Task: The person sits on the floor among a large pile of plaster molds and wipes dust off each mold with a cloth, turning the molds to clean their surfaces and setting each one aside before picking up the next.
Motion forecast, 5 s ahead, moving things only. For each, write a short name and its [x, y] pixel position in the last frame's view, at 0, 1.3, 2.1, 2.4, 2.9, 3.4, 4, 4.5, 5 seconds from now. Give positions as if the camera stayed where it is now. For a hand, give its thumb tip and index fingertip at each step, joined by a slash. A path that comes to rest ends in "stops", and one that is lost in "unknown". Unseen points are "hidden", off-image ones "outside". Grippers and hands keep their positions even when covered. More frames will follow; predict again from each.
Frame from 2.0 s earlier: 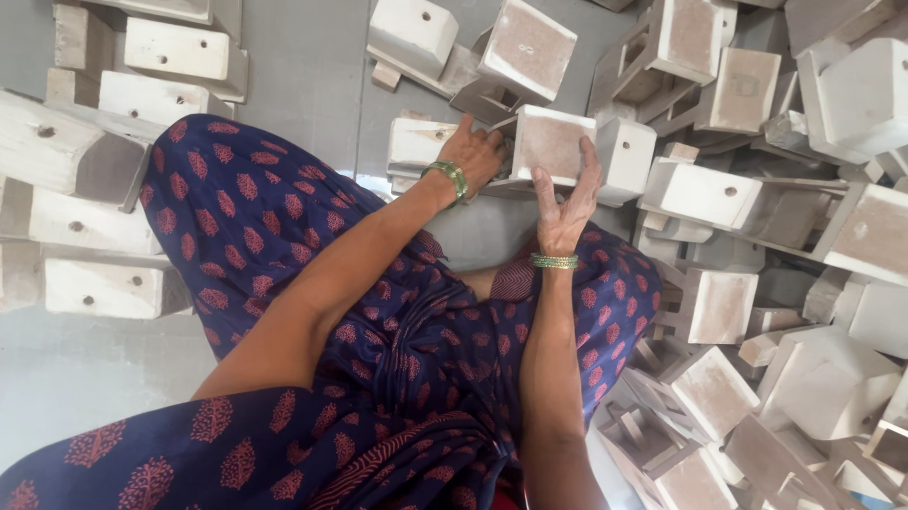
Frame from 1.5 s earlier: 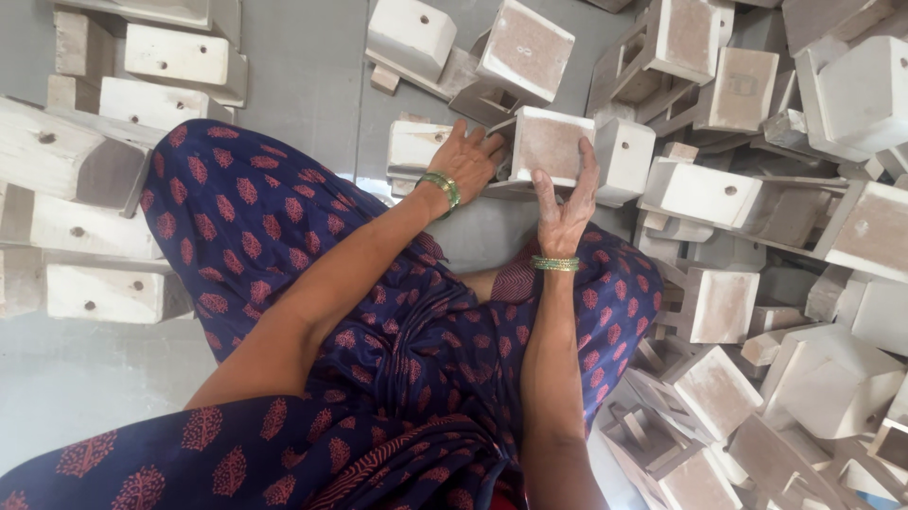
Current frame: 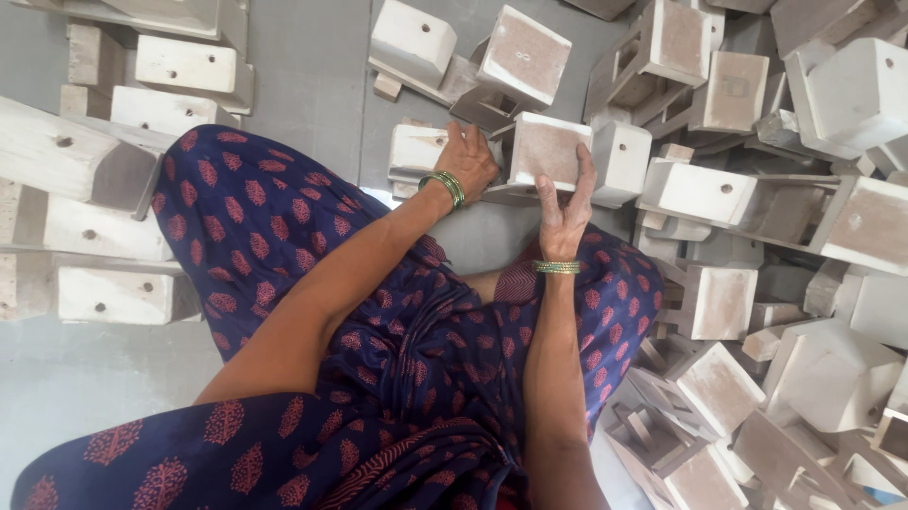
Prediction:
white truck-shaped mold with brown-topped cab: [499, 159] [498, 160] [498, 160] [497, 160] [493, 161] [481, 170] [502, 157] stops
off-white dusting cloth: hidden hidden hidden hidden [480, 163] [470, 183] [416, 137] [531, 187] [573, 138]
left hand: [471, 180]/[472, 159] [469, 186]/[471, 180] [465, 185]/[470, 180] [470, 189]/[476, 173] [464, 211]/[464, 211] [463, 216]/[469, 212] [384, 127]/[398, 120] [468, 171]/[464, 137] [429, 158]/[447, 120]
right hand: [540, 176]/[582, 148] [537, 180]/[580, 151] [536, 181]/[579, 152] [536, 180]/[579, 151] [538, 180]/[577, 154] [536, 181]/[564, 160] [559, 179]/[593, 167] [553, 189]/[558, 156] [547, 149]/[563, 115]

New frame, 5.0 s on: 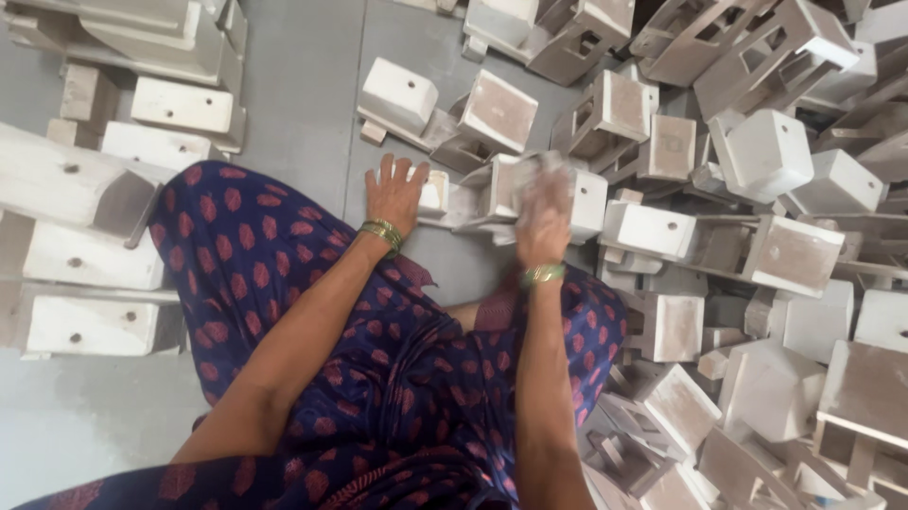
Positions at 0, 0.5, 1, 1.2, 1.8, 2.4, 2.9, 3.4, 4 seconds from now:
white truck-shaped mold with brown-topped cab: [475, 195] [454, 194] [439, 193] [418, 180] [404, 176] [390, 170] [392, 169] [392, 169] [390, 162]
off-white dusting cloth: [539, 184] [565, 217] [513, 240] [486, 216] [473, 201] [455, 207] [504, 208] [492, 220] [476, 251]
left hand: [406, 200]/[424, 165] [387, 198]/[393, 165] [442, 201]/[434, 190] [411, 168]/[414, 175] [387, 146]/[401, 157] [377, 143]/[391, 148] [380, 142]/[395, 147] [374, 140]/[389, 147] [365, 138]/[376, 136]
right hand: [517, 193]/[530, 164] [560, 223]/[561, 201] [522, 229]/[529, 203] [495, 229]/[501, 202] [481, 209]/[474, 190] [456, 227]/[444, 212] [510, 237]/[494, 216] [514, 231]/[513, 209] [482, 278]/[478, 258]

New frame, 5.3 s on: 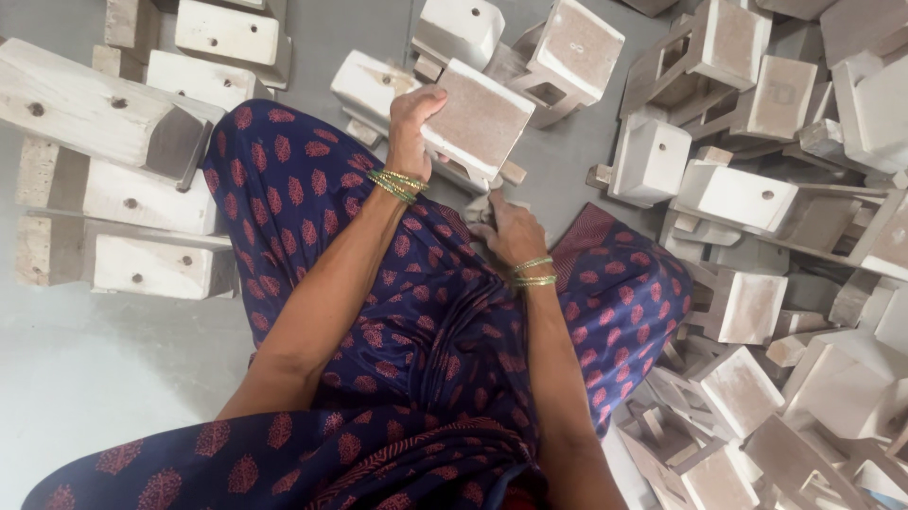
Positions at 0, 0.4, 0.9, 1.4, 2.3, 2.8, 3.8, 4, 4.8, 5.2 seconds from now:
off-white dusting cloth: [481, 215] [480, 219] [501, 215] [513, 213] [498, 222] [498, 219] [487, 228] [492, 220] [517, 209] [574, 204]
left hand: [434, 94]/[449, 96] [431, 94]/[446, 99] [424, 93]/[438, 102] [442, 106]/[452, 116] [445, 112]/[456, 122] [448, 111]/[460, 120] [440, 112]/[452, 115] [438, 111]/[451, 115] [443, 110]/[456, 118] [460, 114]/[469, 116]
right hand: [475, 225]/[490, 189] [477, 223]/[484, 183] [532, 208]/[523, 191] [542, 212]/[522, 182] [496, 199]/[509, 171] [495, 200]/[504, 174] [489, 200]/[492, 190] [498, 198]/[500, 187] [526, 215]/[512, 212] [593, 206]/[593, 185]

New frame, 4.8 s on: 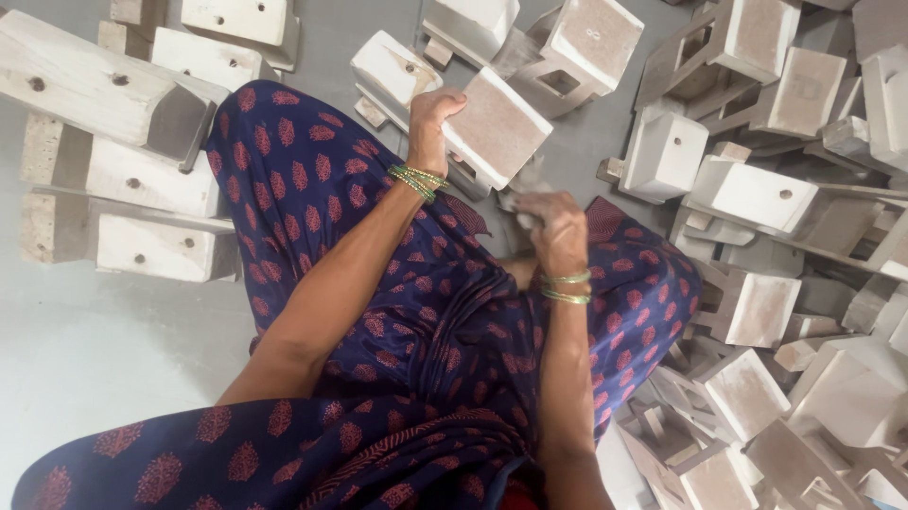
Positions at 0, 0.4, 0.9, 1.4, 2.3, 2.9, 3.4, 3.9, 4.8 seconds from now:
white truck-shaped mold with brown-topped cab: [460, 116] [470, 115] [498, 142] [493, 147] [503, 153] [501, 155] [534, 152] [543, 152] [528, 156]
off-white dusting cloth: [525, 201] [583, 198] hidden hidden [547, 136] [524, 146] [512, 150] [489, 133] [571, 133]
left hand: [453, 97]/[466, 105] [470, 101]/[479, 104] [519, 148]/[529, 133] [483, 137]/[474, 87] [461, 172]/[448, 106] [450, 174]/[442, 110] [458, 163]/[441, 100] [471, 162]/[454, 99] [471, 140]/[438, 127]
right hand: [534, 207]/[519, 204] [603, 200]/[603, 178] [551, 210]/[564, 191] [537, 204]/[566, 181] [532, 152]/[547, 114] [519, 175]/[513, 134] [518, 167]/[529, 130] [474, 158]/[466, 119] [565, 165]/[575, 126]

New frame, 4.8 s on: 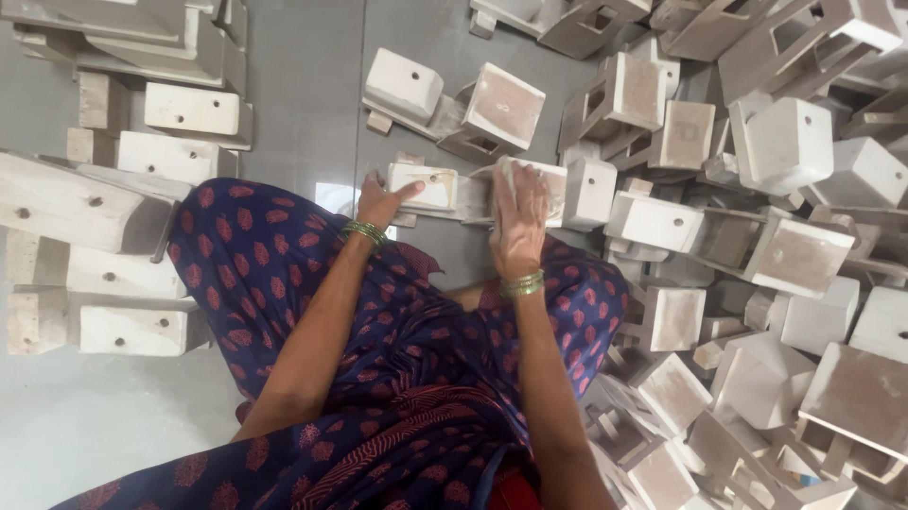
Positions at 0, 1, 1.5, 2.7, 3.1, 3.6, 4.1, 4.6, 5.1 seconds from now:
white truck-shaped mold with brown-topped cab: [477, 193] [464, 206] [466, 204] [465, 206] [467, 203] [473, 206] [476, 204] [470, 203] [466, 208]
off-white dusting cloth: [508, 174] [583, 236] [531, 183] [516, 265] [462, 280] [424, 207] [413, 187] [507, 213] [476, 199]
left hand: [423, 185]/[393, 174] [412, 234]/[385, 168] [414, 228]/[394, 167] [416, 232]/[386, 169] [419, 228]/[390, 166] [427, 223]/[398, 168] stops
right hand: [507, 202]/[511, 168] [599, 231]/[619, 213] [516, 192]/[511, 162] [515, 273]/[516, 256] [481, 271]/[485, 248] [433, 215]/[424, 197] [426, 197]/[411, 184] [539, 210]/[534, 194] [475, 224]/[464, 199]

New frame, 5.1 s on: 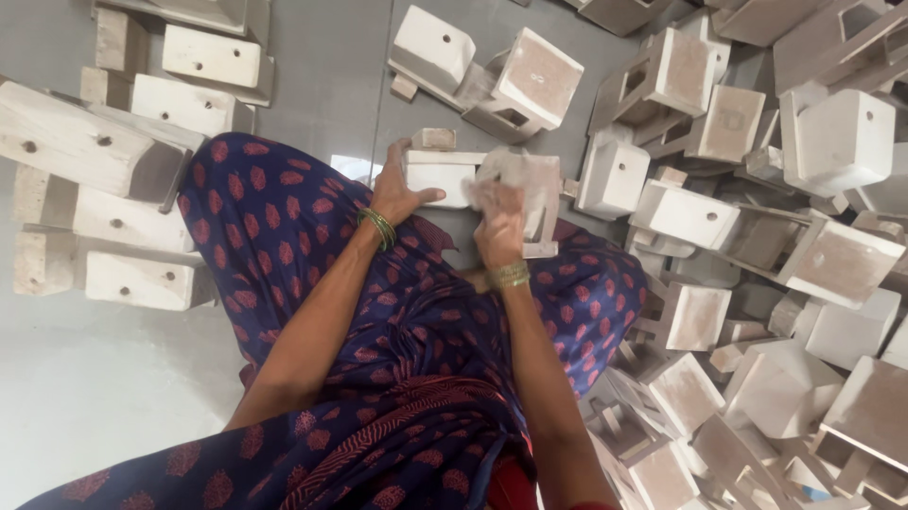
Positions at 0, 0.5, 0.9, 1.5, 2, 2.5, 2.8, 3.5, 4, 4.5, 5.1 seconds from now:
white truck-shaped mold with brown-topped cab: [485, 187] [486, 188] [479, 186] [485, 182] [489, 168] [489, 189] [491, 195] [503, 172] [516, 176] [515, 178] [522, 168]
off-white dusting cloth: [497, 178] [508, 188] [549, 177] [619, 239] [574, 232] [593, 211] [555, 209] [534, 200] [666, 247] [431, 155] [452, 153]
left hand: [444, 196]/[408, 139] [446, 198]/[410, 142] [444, 195]/[409, 141] [442, 209]/[405, 129] [443, 179]/[400, 131] [441, 171]/[406, 156] [428, 201]/[438, 135] [441, 189]/[419, 124] [448, 195]/[432, 134] [439, 179]/[424, 130] [440, 172]/[422, 125]
right hand: [493, 204]/[484, 177] [490, 188]/[494, 152] [558, 178]/[566, 155] [655, 248]/[656, 230] [572, 217]/[588, 208] [606, 180]/[619, 172] [516, 215]/[530, 187] [533, 213]/[524, 189] [712, 251]/[717, 229] [437, 161]/[439, 131] [444, 175]/[438, 141]

